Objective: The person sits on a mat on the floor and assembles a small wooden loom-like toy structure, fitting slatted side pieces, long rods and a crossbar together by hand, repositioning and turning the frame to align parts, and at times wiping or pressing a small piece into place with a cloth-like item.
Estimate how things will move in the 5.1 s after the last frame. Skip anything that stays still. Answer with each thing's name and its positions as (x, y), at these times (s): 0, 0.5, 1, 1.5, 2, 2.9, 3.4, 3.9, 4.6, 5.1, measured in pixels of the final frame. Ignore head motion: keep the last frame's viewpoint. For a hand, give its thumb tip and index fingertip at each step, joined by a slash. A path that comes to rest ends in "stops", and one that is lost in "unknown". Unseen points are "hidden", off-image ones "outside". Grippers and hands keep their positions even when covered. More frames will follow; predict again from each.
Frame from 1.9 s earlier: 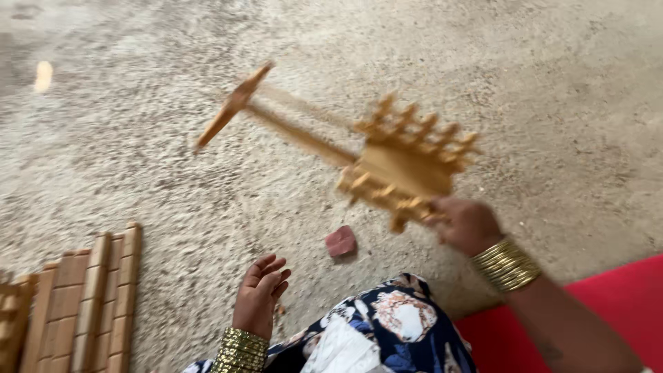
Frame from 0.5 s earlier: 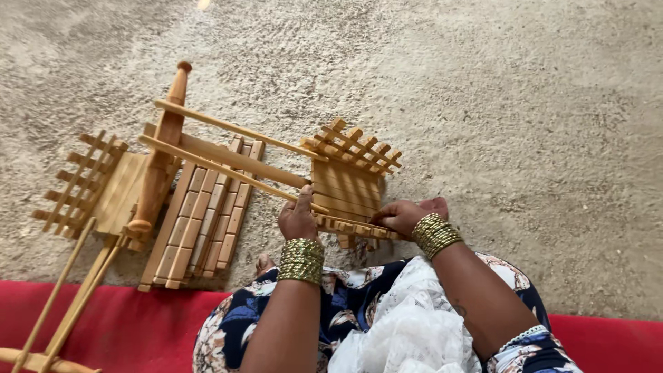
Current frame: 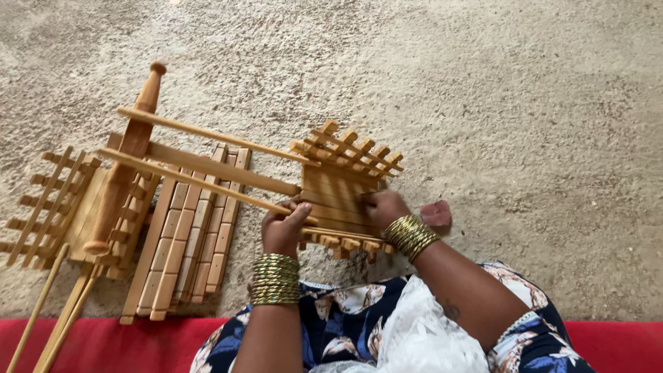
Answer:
wooden toy bullock cart: (317, 190) (314, 195) (328, 191) (326, 187) (323, 185) (325, 187) (327, 186) (330, 183) (325, 189) (323, 189)
small folded brown sandpaper: (367, 199) (376, 195) (392, 180) (357, 173) (333, 173) (365, 183) (378, 193) (370, 200) (382, 217) (357, 220)
left hand: (305, 206)/(299, 209) (301, 217)/(295, 207) (315, 215)/(309, 201) (318, 215)/(312, 204) (320, 213)/(314, 204) (316, 210)/(310, 196) (317, 208)/(311, 194) (321, 206)/(314, 192) (315, 210)/(306, 194) (312, 210)/(304, 194)
right hand: (370, 210)/(362, 203) (379, 205)/(377, 196) (388, 185)/(384, 178) (362, 179)/(353, 175) (348, 182)/(336, 183) (364, 195)/(359, 191) (384, 199)/(368, 201) (372, 209)/(368, 202) (388, 221)/(372, 221) (364, 223)/(347, 221)

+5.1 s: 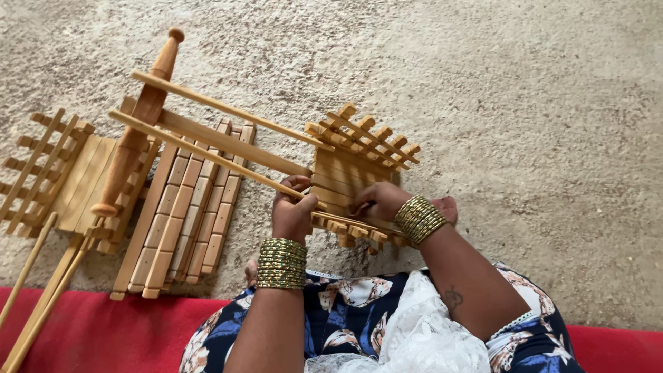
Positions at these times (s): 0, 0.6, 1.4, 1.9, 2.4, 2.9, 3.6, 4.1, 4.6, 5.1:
wooden toy bullock cart: (326, 175) (320, 176) (321, 177) (323, 176) (323, 176) (325, 174) (334, 172) (344, 170) stops
small folded brown sandpaper: (358, 209) (338, 206) (365, 180) (374, 171) (355, 158) (338, 165) (351, 128) (361, 97) (365, 113) (376, 145)
left hand: (314, 196)/(306, 179) (306, 198)/(297, 181) (307, 198)/(298, 181) (309, 198)/(301, 182) (311, 198)/(303, 180) (315, 198)/(306, 180) (326, 194)/(318, 178) (335, 194)/(329, 175) stops
right hand: (365, 213)/(348, 210) (351, 208)/(334, 203) (374, 191)/(363, 181) (376, 180)/(371, 173) (353, 169)/(349, 167) (348, 170)/(336, 169) (357, 140)/(349, 133) (365, 108)/(358, 102) (375, 129)/(364, 120) (383, 158)/(363, 148)

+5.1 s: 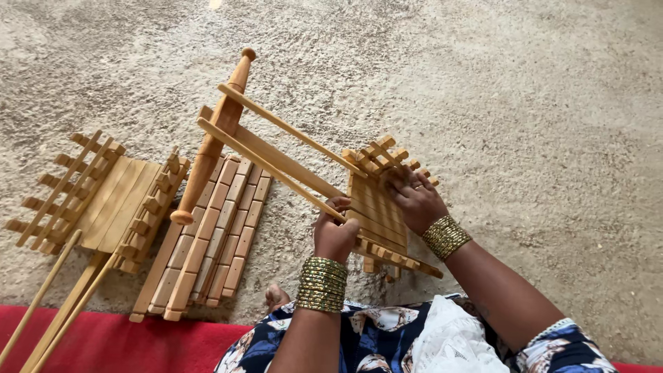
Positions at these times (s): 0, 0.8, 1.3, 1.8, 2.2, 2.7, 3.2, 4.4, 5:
wooden toy bullock cart: (360, 200) (353, 199) (330, 202) (324, 207) (347, 205) (342, 210) (339, 210) (346, 203) (350, 202)
small folded brown sandpaper: (390, 177) (397, 179) (389, 184) (381, 187) (389, 192) (437, 157) (419, 161) (343, 234) (365, 235)
left hand: (353, 224)/(348, 203) (343, 223)/(332, 201) (310, 209)/(284, 196) (302, 223)/(281, 211) (320, 227)/(309, 213) (319, 222)/(302, 222) (312, 229)/(317, 221) (330, 219)/(308, 218) (337, 219)/(297, 219)
right hand: (396, 190)/(377, 179) (405, 192)/(387, 182) (387, 198)/(382, 189) (385, 204)/(380, 200) (406, 201)/(384, 195) (445, 164)/(432, 159) (426, 172)/(419, 165) (363, 239)/(347, 243) (384, 241)/(364, 237)

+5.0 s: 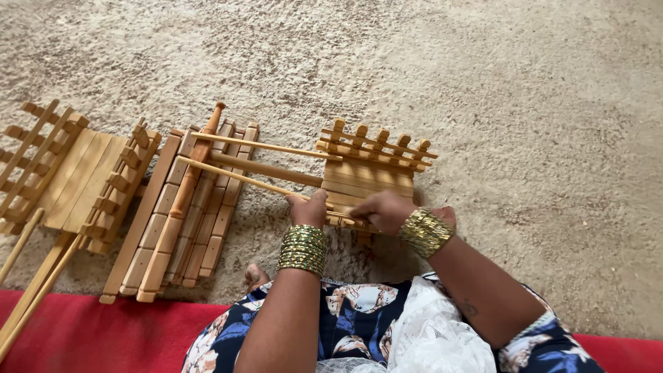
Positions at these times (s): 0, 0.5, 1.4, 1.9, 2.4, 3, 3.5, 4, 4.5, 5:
small folded brown sandpaper: (351, 212) (381, 220) (335, 213) (343, 214) (370, 217) (378, 219) (365, 221) (369, 215) (362, 222) (407, 221)
left hand: (322, 197)/(282, 196) (317, 197)/(282, 196) (323, 196)/(284, 196) (326, 198)/(284, 197) (324, 196)/(282, 196) (326, 198)/(283, 196) (328, 200)/(300, 190) (329, 200)/(306, 189) stops
right hand: (370, 219)/(350, 215) (401, 223)/(386, 225) (353, 224)/(336, 217) (362, 226)/(346, 219) (389, 218)/(369, 220) (402, 225)/(378, 225) (394, 229)/(364, 226) (377, 232)/(362, 221) (371, 236)/(360, 234) (410, 231)/(405, 218)

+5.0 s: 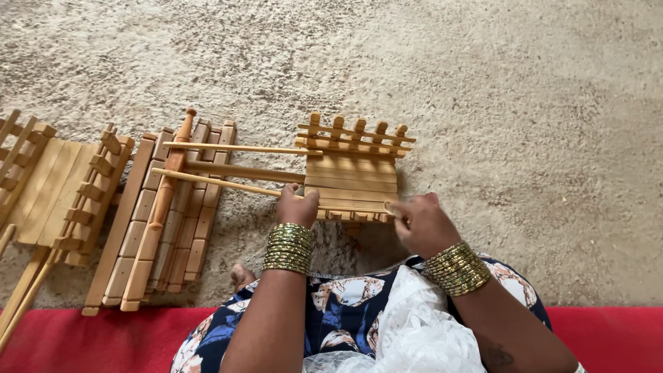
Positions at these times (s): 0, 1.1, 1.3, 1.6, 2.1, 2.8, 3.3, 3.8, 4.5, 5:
small folded brown sandpaper: (393, 209) (402, 225) (433, 216) (438, 195) (400, 218) (363, 213) (325, 212) (324, 210) (314, 203) (344, 207)
right hand: (396, 219)/(391, 206) (412, 233)/(402, 232) (430, 217)/(421, 209) (439, 199)/(432, 190) (411, 220)/(398, 221) (377, 220)/(362, 217) (344, 219)/(322, 210) (345, 216)/(323, 210) (337, 211)/(313, 203) (359, 211)/(343, 210)

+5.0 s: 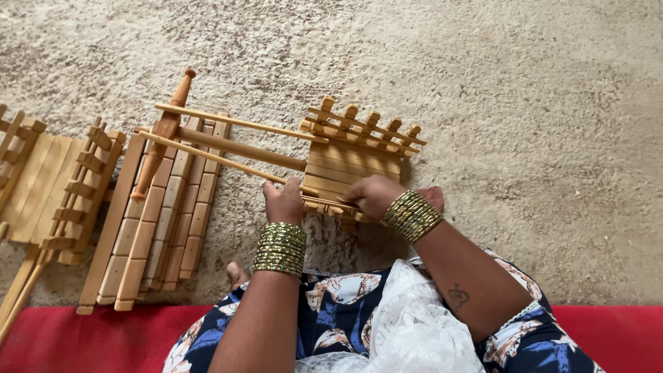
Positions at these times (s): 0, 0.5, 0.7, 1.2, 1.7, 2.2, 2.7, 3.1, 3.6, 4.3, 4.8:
wooden toy bullock cart: (321, 165) (321, 165) (321, 165) (322, 165) (321, 167) (329, 163) (336, 143) (341, 139) (343, 135) (343, 126) (345, 135)
small folded brown sandpaper: (345, 200) (361, 202) (325, 197) (389, 162) (363, 177) (325, 193) (350, 170) (355, 160) (342, 160) (341, 152) (350, 167)
left hand: (295, 177)/(267, 181) (298, 180)/(266, 184) (298, 179)/(268, 183) (300, 180)/(268, 183) (299, 183)/(270, 186) (275, 165)/(285, 173) (254, 151)/(243, 131) (278, 136)/(269, 117) (296, 130)/(282, 112) (307, 124)/(299, 111) (310, 123)/(299, 116)
right hand: (361, 204)/(344, 203) (375, 203)/(359, 203) (345, 204)/(327, 199) (392, 172)/(381, 167) (374, 182)/(364, 182) (342, 198)/(313, 188) (367, 174)/(361, 167) (362, 167)/(349, 155) (341, 184)/(341, 156) (338, 159)/(335, 151) (350, 194)/(353, 174)

